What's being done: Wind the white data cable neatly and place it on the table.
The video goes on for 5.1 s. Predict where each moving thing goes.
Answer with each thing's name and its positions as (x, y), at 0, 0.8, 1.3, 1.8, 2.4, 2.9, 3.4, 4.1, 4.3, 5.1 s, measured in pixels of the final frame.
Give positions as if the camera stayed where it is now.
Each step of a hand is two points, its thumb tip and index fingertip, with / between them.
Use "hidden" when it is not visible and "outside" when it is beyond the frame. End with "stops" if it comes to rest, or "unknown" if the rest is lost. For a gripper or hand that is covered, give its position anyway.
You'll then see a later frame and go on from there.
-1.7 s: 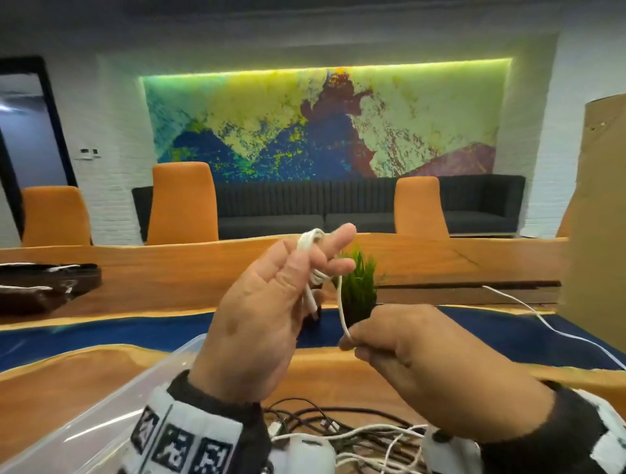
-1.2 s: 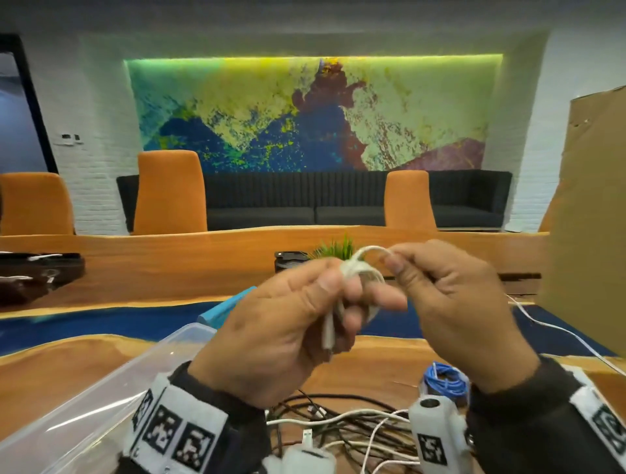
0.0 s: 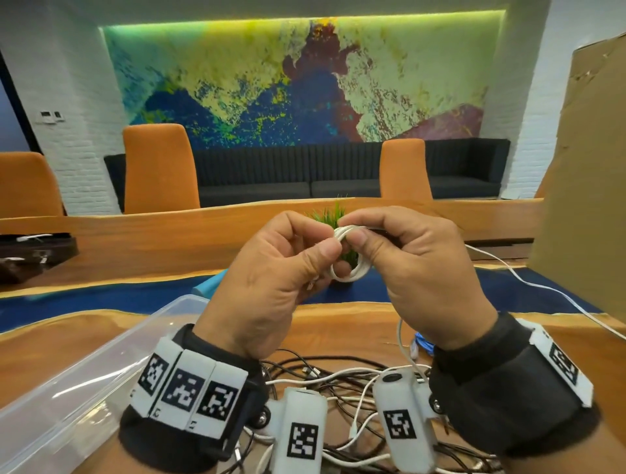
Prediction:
white data cable: (349, 254) (263, 228) (333, 243) (339, 244) (280, 234) (289, 236) (320, 230) (330, 228) (257, 202) (322, 235)
left hand: (333, 242)/(330, 233) (243, 220)/(247, 211) (314, 241)/(323, 240) (318, 237)/(328, 229) (265, 225)/(269, 215) (268, 233)/(276, 229) (292, 229)/(308, 220) (305, 217)/(313, 208) (235, 192)/(242, 191) (309, 218)/(318, 214)
right hand: (355, 229)/(340, 222) (370, 261)/(364, 273) (384, 221)/(374, 214) (357, 238)/(327, 237) (423, 206)/(416, 215) (440, 190)/(428, 188) (402, 212)/(385, 217) (329, 263)/(319, 248) (313, 312)/(300, 292) (351, 255)/(346, 261)

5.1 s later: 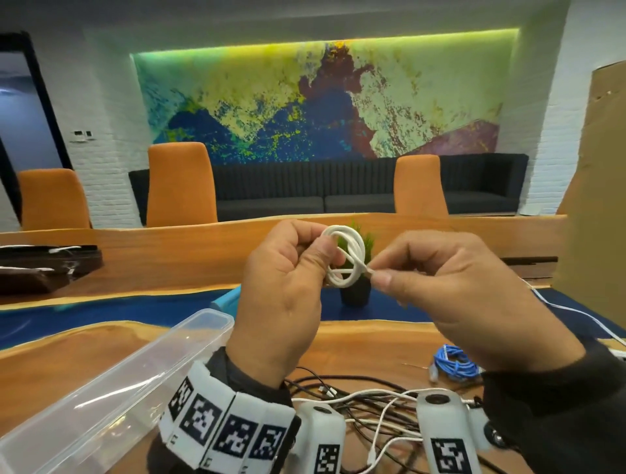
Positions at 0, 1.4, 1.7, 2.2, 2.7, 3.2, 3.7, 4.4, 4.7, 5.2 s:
white data cable: (344, 256) (360, 310) (366, 298) (367, 288) (359, 283) (362, 284) (369, 287) (398, 290) (361, 280) (381, 292)
left hand: (332, 239)/(340, 235) (370, 297)/(371, 291) (365, 279)/(370, 262) (348, 262)/(361, 248) (349, 269)/(361, 279) (344, 270)/(364, 273) (362, 268)/(364, 281) (384, 278)/(391, 290) (353, 263)/(356, 283) (377, 272)/(376, 275)
right hand: (374, 276)/(369, 283) (373, 288)/(360, 294) (367, 274)/(357, 277) (374, 267)/(362, 280) (358, 296)/(351, 286) (378, 255)/(362, 268) (378, 248)/(359, 267) (375, 261)/(362, 266) (368, 270)/(359, 240) (389, 255)/(383, 263)

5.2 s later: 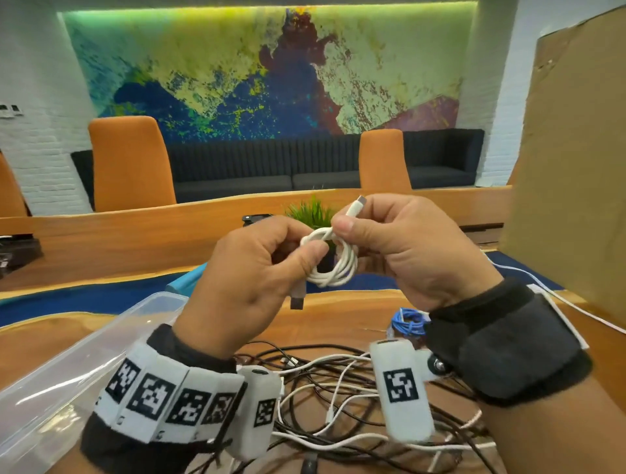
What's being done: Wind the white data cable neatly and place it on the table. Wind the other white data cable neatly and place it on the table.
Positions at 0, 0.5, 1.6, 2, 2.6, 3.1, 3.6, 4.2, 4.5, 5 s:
white data cable: (330, 258) (462, 299) (449, 324) stops
white data cable: (328, 359) (328, 359) (324, 257) (344, 162) (393, 308) (344, 156) (305, 144) (302, 206) (284, 194) (271, 195)
left hand: (324, 238)/(325, 242) (313, 297)/(305, 292) (240, 267)/(247, 286) (240, 250)/(258, 259) (225, 406)/(210, 411) (292, 151)/(287, 162) (257, 157)/(273, 158) (295, 211)/(313, 223) (264, 194)/(286, 199) (266, 202)/(293, 215)
right hand: (337, 220)/(333, 229) (460, 289)/(466, 292) (387, 247)/(383, 259) (413, 120)/(402, 137) (418, 293)/(408, 298) (340, 223)/(338, 157) (338, 178)/(325, 185) (305, 200)/(312, 197) (308, 188)/(305, 204) (277, 182)/(281, 180)

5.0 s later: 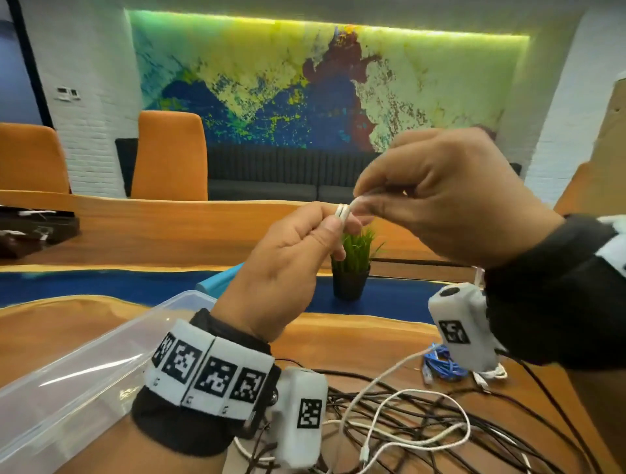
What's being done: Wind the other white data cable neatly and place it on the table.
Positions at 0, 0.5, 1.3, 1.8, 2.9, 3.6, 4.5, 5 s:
white data cable: (344, 215) (333, 199) (323, 214) (326, 226) (334, 249) (351, 247) (381, 252) (323, 231)
left hand: (334, 221)/(361, 238) (339, 209)/(351, 232) (320, 213)/(337, 233) (305, 203)/(316, 219) (318, 223)/(332, 228) (342, 237)/(347, 228) (370, 252)/(375, 239) (304, 220)/(314, 219)
right hand: (352, 203)/(354, 201) (342, 254)/(359, 267) (332, 247)/(345, 259) (347, 195)/(337, 205) (343, 221)/(324, 226) (363, 221)/(344, 206) (392, 236)/(375, 222) (377, 269)/(371, 283)

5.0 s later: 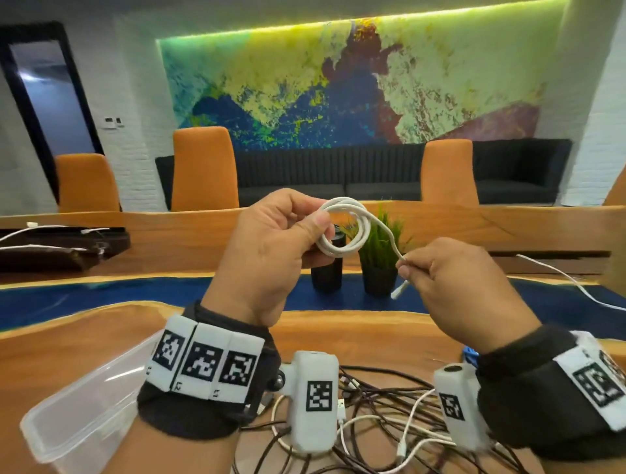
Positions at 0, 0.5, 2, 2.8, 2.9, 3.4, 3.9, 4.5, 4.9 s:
white data cable: (344, 227) (366, 234) (343, 223) (354, 213) (372, 219) (380, 226) (324, 203) (394, 252) (379, 245)
left hand: (324, 217)/(333, 215) (344, 221)/(354, 218) (325, 213)/(333, 210) (329, 207)/(349, 208) (349, 211)/(364, 208) (360, 212)/(375, 209) (303, 191)/(322, 194) (380, 228)/(395, 237) (365, 225)/(370, 229)
right hand: (403, 262)/(398, 276) (430, 218)/(411, 218) (467, 221)/(460, 224) (449, 228)/(439, 230) (450, 216)/(440, 214) (406, 235)/(379, 228) (371, 285)/(367, 285) (399, 243)/(392, 248) (378, 263)/(372, 240)

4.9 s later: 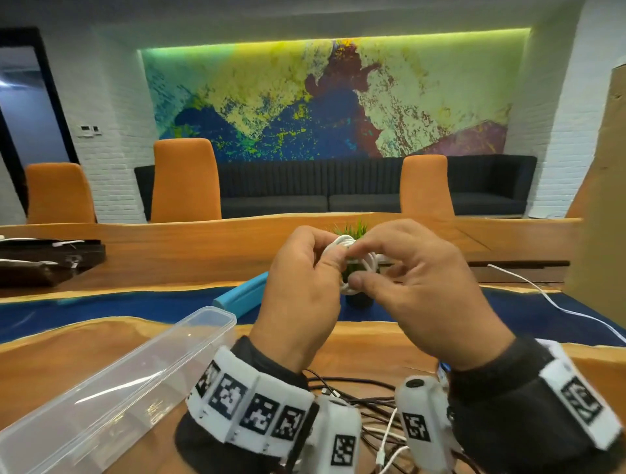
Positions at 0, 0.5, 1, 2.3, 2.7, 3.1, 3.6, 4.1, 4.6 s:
white data cable: (354, 260) (369, 277) (347, 277) (372, 276) (355, 272) (341, 251) (350, 260) (375, 263) (379, 273)
left hand: (342, 240)/(347, 244) (363, 249)/(366, 254) (353, 271)/(354, 265) (366, 254)/(378, 252) (356, 260)/(357, 250) (333, 237)/(332, 229) (342, 246)/(357, 236) (358, 248)/(371, 245) (371, 259)/(375, 253)
right hand: (354, 277)/(348, 255) (369, 267)/(367, 276) (356, 268)/(345, 282) (390, 240)/(362, 267) (367, 279)/(360, 269) (362, 259)/(353, 245) (372, 253)/(351, 235) (376, 253)/(374, 236) (389, 243)/(369, 253)

